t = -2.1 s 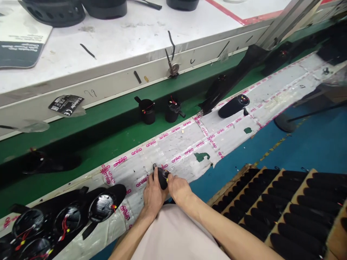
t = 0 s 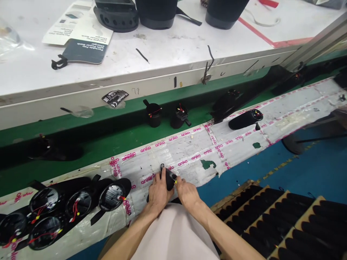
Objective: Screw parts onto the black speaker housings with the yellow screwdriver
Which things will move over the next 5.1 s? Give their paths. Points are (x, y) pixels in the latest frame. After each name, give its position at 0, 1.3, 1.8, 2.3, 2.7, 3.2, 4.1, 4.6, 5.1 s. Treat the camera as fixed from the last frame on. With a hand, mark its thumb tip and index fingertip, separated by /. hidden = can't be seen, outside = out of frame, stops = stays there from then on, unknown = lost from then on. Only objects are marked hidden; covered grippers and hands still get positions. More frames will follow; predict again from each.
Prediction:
yellow and black screwdriver: (176, 182) (171, 178) (176, 181) (177, 180) (176, 180) (179, 183) (187, 189) (195, 186) (177, 190)
black speaker housing: (168, 181) (166, 178) (168, 180) (168, 179) (168, 179) (168, 179) (179, 182) (169, 197) (164, 192)
left hand: (172, 184)/(164, 168) (169, 183)/(163, 166) (169, 185)/(165, 167) (170, 185)/(164, 167) (170, 184)/(164, 167) (168, 186)/(164, 167) (179, 189)/(174, 166) (172, 184)/(172, 173) (164, 183)/(157, 171)
right hand: (176, 188)/(178, 182) (169, 185)/(171, 178) (174, 186)/(175, 182) stops

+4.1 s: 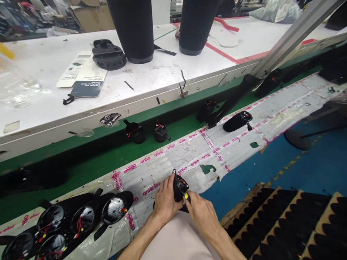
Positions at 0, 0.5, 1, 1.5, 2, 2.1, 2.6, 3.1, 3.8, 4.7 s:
yellow and black screwdriver: (187, 196) (191, 191) (174, 197) (175, 207) (182, 204) (183, 203) (184, 205) (182, 204) (181, 207) (179, 208)
black speaker housing: (178, 189) (167, 205) (162, 200) (158, 217) (163, 224) (164, 225) (163, 229) stops
left hand: (179, 197)/(172, 174) (168, 191)/(169, 181) (160, 190)/(155, 180) (152, 196)/(162, 202) (162, 207)/(163, 188) (164, 208)/(163, 188) (166, 210)/(165, 190) (166, 211)/(163, 191) (166, 215)/(157, 190) (170, 218)/(156, 190)
right hand: (188, 200)/(185, 198) (183, 192)/(182, 194) (165, 209)/(171, 188) (175, 212)/(169, 197) (183, 206)/(181, 202) (184, 205)/(182, 203) (184, 207)/(183, 205) (182, 208)/(184, 208) (181, 208)/(183, 208) (185, 208)/(181, 208)

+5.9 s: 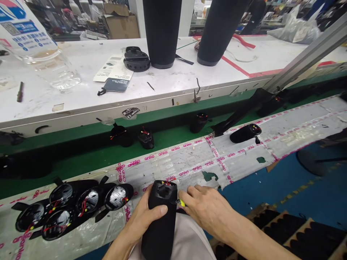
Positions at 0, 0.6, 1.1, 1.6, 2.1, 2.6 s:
yellow and black screwdriver: (182, 204) (184, 196) (181, 202) (182, 207) (185, 198) (178, 191)
black speaker housing: (160, 219) (160, 216) (160, 216) (160, 218) (155, 215) (155, 205)
left hand: (166, 205)/(164, 185) (162, 199)/(163, 184) (168, 203)/(163, 183) (170, 205)/(159, 183) (161, 205)/(156, 183) (149, 203)/(147, 179)
right hand: (185, 203)/(184, 201) (186, 199)/(180, 194) (185, 203)/(183, 201) (199, 209)/(186, 207) (179, 199)/(179, 197) (175, 195)/(173, 185)

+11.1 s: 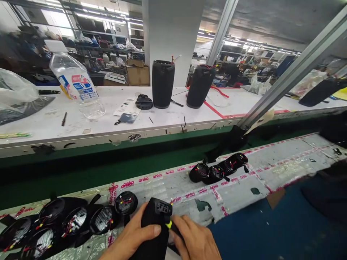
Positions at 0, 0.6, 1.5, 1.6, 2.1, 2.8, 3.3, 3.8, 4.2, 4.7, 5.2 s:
yellow and black screwdriver: (170, 225) (174, 241) (177, 237) (176, 235) (173, 235) (181, 230) (169, 240) (160, 238) (161, 236) (156, 236) (163, 225)
black speaker housing: (153, 230) (152, 239) (157, 239) (157, 238) (150, 238) (155, 236) (150, 236) (145, 231) (144, 232) (141, 230) (145, 231)
left hand: (158, 227)/(160, 205) (155, 225)/(154, 207) (165, 231)/(164, 205) (165, 230)/(163, 205) (158, 232)/(144, 203) (151, 226)/(158, 214) (149, 222)/(149, 205) (152, 226)/(144, 204) (152, 224)/(139, 203) (150, 226)/(137, 201) (147, 218)/(141, 201)
right hand: (174, 232)/(169, 220) (180, 248)/(174, 236) (186, 244)/(183, 235) (186, 242)/(184, 236) (192, 247)/(183, 241) (180, 236)/(180, 226) (174, 249)/(169, 243) (160, 244)/(162, 242) (162, 244)/(163, 240) (159, 242)/(160, 238) (163, 234)/(160, 226)

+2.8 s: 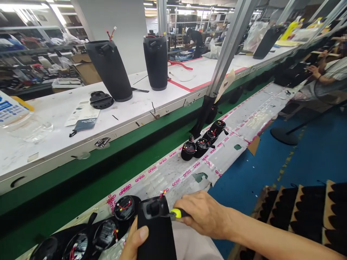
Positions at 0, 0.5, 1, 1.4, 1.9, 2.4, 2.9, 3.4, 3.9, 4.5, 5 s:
yellow and black screwdriver: (177, 213) (169, 227) (162, 229) (162, 226) (159, 228) (161, 216) (157, 226) (159, 227) (160, 226) (158, 229) (153, 229)
black speaker housing: (156, 230) (150, 232) (143, 231) (143, 232) (140, 231) (144, 230) (141, 230) (142, 232) (142, 235) (141, 236) (137, 237)
left hand: (147, 224)/(155, 207) (143, 222)/(144, 204) (146, 224)/(138, 206) (148, 221)/(132, 207) (147, 224)/(129, 206) (141, 219)/(136, 204) (142, 221)/(133, 206) (144, 218)/(133, 205) (147, 223)/(129, 207) (134, 224)/(134, 212) (136, 225)/(129, 207)
right hand: (177, 219)/(176, 209) (175, 231)/(169, 230) (164, 233)/(164, 232) (165, 232)/(164, 229) (163, 232)/(162, 228) (162, 224)/(158, 218) (160, 232)/(157, 227) (161, 233)/(160, 230) (162, 233)/(164, 232) (160, 235)/(158, 232) (154, 236)/(154, 236)

